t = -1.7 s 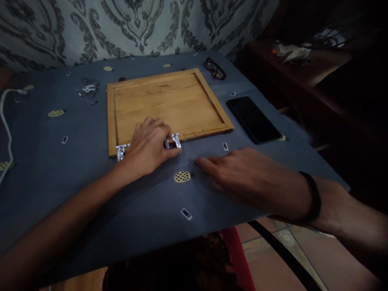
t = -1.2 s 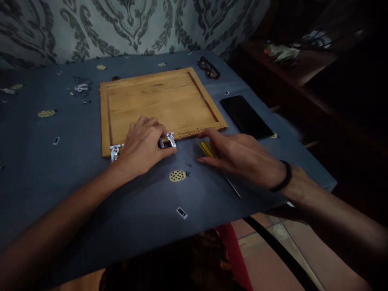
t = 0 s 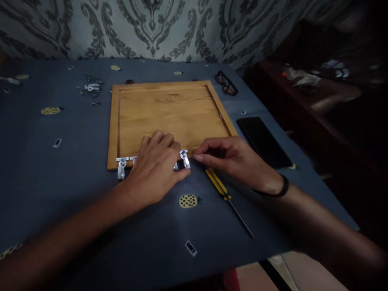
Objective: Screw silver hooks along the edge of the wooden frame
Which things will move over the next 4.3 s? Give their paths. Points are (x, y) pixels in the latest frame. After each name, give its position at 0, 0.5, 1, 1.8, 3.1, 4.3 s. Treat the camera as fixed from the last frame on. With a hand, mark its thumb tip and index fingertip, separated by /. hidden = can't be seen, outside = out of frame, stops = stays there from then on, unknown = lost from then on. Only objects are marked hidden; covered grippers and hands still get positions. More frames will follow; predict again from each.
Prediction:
yellow and black screwdriver: (226, 196) (226, 196) (226, 196) (226, 196) (226, 196) (242, 126)
small dark screw: (192, 157) (179, 148) (177, 147) (174, 146) hidden hidden
right hand: (187, 158)/(195, 161) (183, 153)/(190, 158) (179, 153)/(190, 160) (174, 156)/(191, 158) (186, 152)/(205, 165) (234, 120)/(245, 116)

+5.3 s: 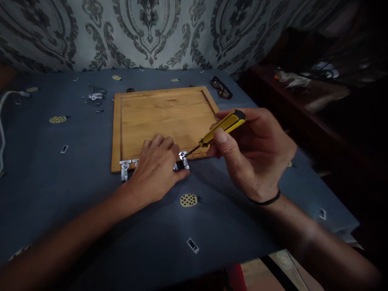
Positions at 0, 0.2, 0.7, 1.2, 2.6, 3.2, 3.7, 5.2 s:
yellow and black screwdriver: (217, 132) (215, 131) (196, 127) (201, 131) (206, 134) (204, 137) (205, 137) (231, 141)
right hand: (203, 132)/(216, 124) (204, 131)/(218, 126) (189, 122)/(192, 106) (203, 128)/(201, 111) (200, 138)/(200, 131) (196, 143)/(199, 134) (195, 142)/(211, 141) (224, 126)/(232, 130)

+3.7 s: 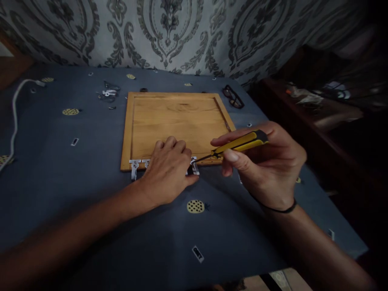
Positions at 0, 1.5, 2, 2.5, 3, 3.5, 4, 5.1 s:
yellow and black screwdriver: (234, 145) (254, 146) (253, 142) (253, 136) (256, 136) (248, 139) (246, 136) (243, 136)
right hand: (219, 150)/(236, 150) (257, 137)/(257, 141) (251, 135)/(251, 140) (245, 130)/(252, 130) (246, 133)/(249, 138) (236, 138)/(243, 141) (238, 140)/(231, 132) (239, 132)/(238, 129)

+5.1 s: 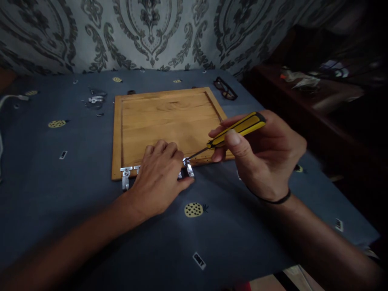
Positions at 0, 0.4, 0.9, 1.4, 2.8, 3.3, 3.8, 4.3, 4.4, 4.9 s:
yellow and black screwdriver: (228, 136) (223, 136) (219, 141) (236, 139) (234, 140) (230, 142) (225, 147) (235, 139) (232, 139) (222, 140)
right hand: (222, 132)/(223, 128) (216, 136)/(221, 131) (195, 152)/(224, 148) (217, 137)/(240, 144) (217, 140)/(233, 141) (210, 144)/(223, 137) (196, 160)/(215, 152) (217, 134)/(229, 141) (213, 135)/(226, 142) (205, 142)/(215, 136)

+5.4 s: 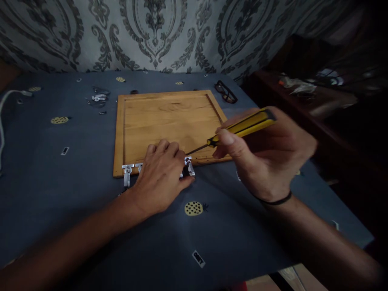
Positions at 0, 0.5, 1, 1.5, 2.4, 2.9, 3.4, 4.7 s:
yellow and black screwdriver: (233, 133) (238, 137) (230, 141) (234, 147) (233, 140) (230, 140) (251, 137) (233, 142)
right hand: (208, 132)/(225, 138) (218, 133)/(227, 143) (205, 146)/(217, 146) (210, 151)/(231, 153) (209, 143)/(225, 144) (214, 149)/(217, 142) (236, 131)/(240, 134) (212, 150)/(220, 147)

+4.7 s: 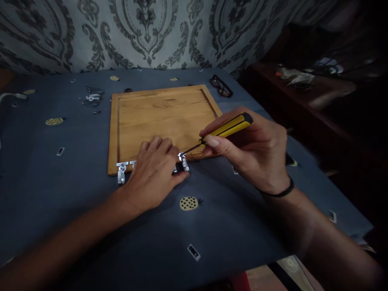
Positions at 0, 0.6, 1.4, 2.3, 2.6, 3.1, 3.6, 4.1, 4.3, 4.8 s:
yellow and black screwdriver: (219, 133) (234, 131) (217, 134) (221, 132) (218, 134) (219, 134) (218, 134) (215, 135) (216, 138) (227, 131)
right hand: (199, 142)/(208, 140) (208, 128)/(224, 138) (201, 137)/(202, 124) (203, 129)/(209, 132) (197, 136)/(207, 137) (200, 133)/(209, 139) (195, 137)/(205, 133) (201, 140)/(203, 135) (193, 140)/(209, 146) (211, 125)/(218, 135)

